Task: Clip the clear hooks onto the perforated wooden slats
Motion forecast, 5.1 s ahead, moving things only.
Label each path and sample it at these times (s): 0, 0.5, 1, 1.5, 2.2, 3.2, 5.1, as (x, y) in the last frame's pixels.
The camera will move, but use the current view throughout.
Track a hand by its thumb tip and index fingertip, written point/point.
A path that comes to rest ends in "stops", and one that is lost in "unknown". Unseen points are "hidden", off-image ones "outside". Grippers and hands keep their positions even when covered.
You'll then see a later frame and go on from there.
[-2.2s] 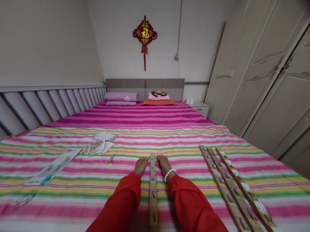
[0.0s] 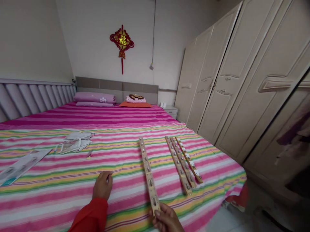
perforated wooden slat: (147, 169) (166, 161) (168, 162) (168, 162) (168, 162) (167, 162) (102, 174)
left hand: (110, 175)/(112, 174) (110, 176)/(112, 174) (110, 176)/(112, 175) (115, 202)/(116, 194) (122, 194)/(100, 175) (127, 209)/(126, 200) (102, 159)/(103, 163)
right hand: (155, 211)/(152, 207) (171, 190)/(170, 189) (176, 198)/(175, 194) unknown

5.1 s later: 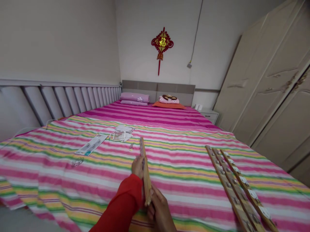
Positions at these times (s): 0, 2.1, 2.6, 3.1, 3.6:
perforated wooden slat: (145, 168) (153, 170) (150, 169) (151, 167) (150, 166)
left hand: (145, 154)/(144, 157) (139, 147)/(137, 145) (143, 162)/(144, 157) (150, 176)/(153, 169) (155, 196)/(155, 185)
right hand: (150, 188)/(146, 184) (162, 201)/(156, 192) (152, 195)/(148, 199) (218, 221)/(207, 221) (253, 227)/(246, 224)

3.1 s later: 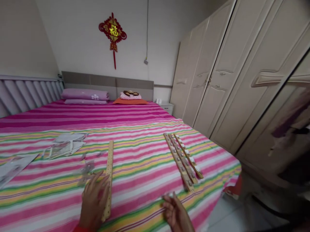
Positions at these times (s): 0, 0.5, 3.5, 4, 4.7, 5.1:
perforated wooden slat: (176, 158) (177, 160) hidden (106, 183) (112, 178) (116, 174)
left hand: (106, 185)/(110, 176) (115, 203)/(115, 192) unknown
right hand: (170, 194)/(164, 198) (191, 185)/(188, 185) unknown

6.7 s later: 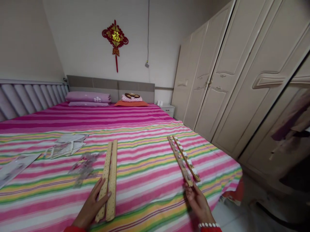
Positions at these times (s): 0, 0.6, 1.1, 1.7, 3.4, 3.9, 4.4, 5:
perforated wooden slat: (178, 159) (154, 161) (111, 162) (98, 172) hidden hidden (124, 170) (121, 169)
left hand: (109, 190)/(106, 178) (106, 189)/(106, 180) (113, 184)/(106, 170) (101, 162)/(101, 160) unknown
right hand: (190, 180)/(189, 181) (162, 190)/(163, 189) (112, 189)/(112, 186) (95, 197)/(95, 197) unknown

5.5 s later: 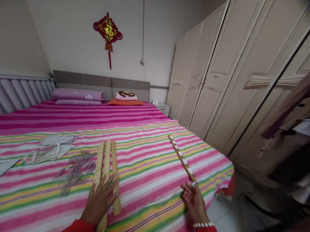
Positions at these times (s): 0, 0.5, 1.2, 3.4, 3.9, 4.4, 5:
perforated wooden slat: (181, 157) (167, 157) (143, 157) (105, 189) (107, 187) (126, 171) (127, 172)
left hand: (115, 193)/(119, 180) (116, 193)/(120, 180) (114, 189)/(114, 176) (84, 151)/(88, 154) (85, 150)/(85, 155) (92, 157)/(88, 161) (99, 162)/(99, 160)

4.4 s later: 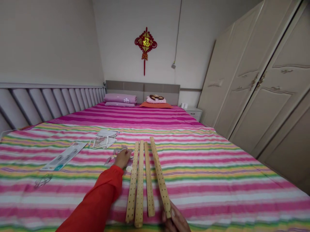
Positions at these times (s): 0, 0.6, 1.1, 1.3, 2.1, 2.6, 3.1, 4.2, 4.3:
left hand: (131, 152)/(129, 155) (136, 157)/(136, 156) (151, 175)/(151, 170) (150, 175)/(152, 173) (153, 174)/(153, 172) (137, 196)/(131, 185) (141, 220)/(134, 189) (145, 220)/(139, 188) (147, 223)/(142, 191)
right hand: (171, 211)/(164, 200) (169, 206)/(163, 205) (167, 207)/(161, 201) (167, 207)/(160, 200) (167, 207)/(162, 204) (169, 204)/(164, 204) (169, 205)/(163, 206) (166, 205)/(163, 214) (166, 205)/(163, 214)

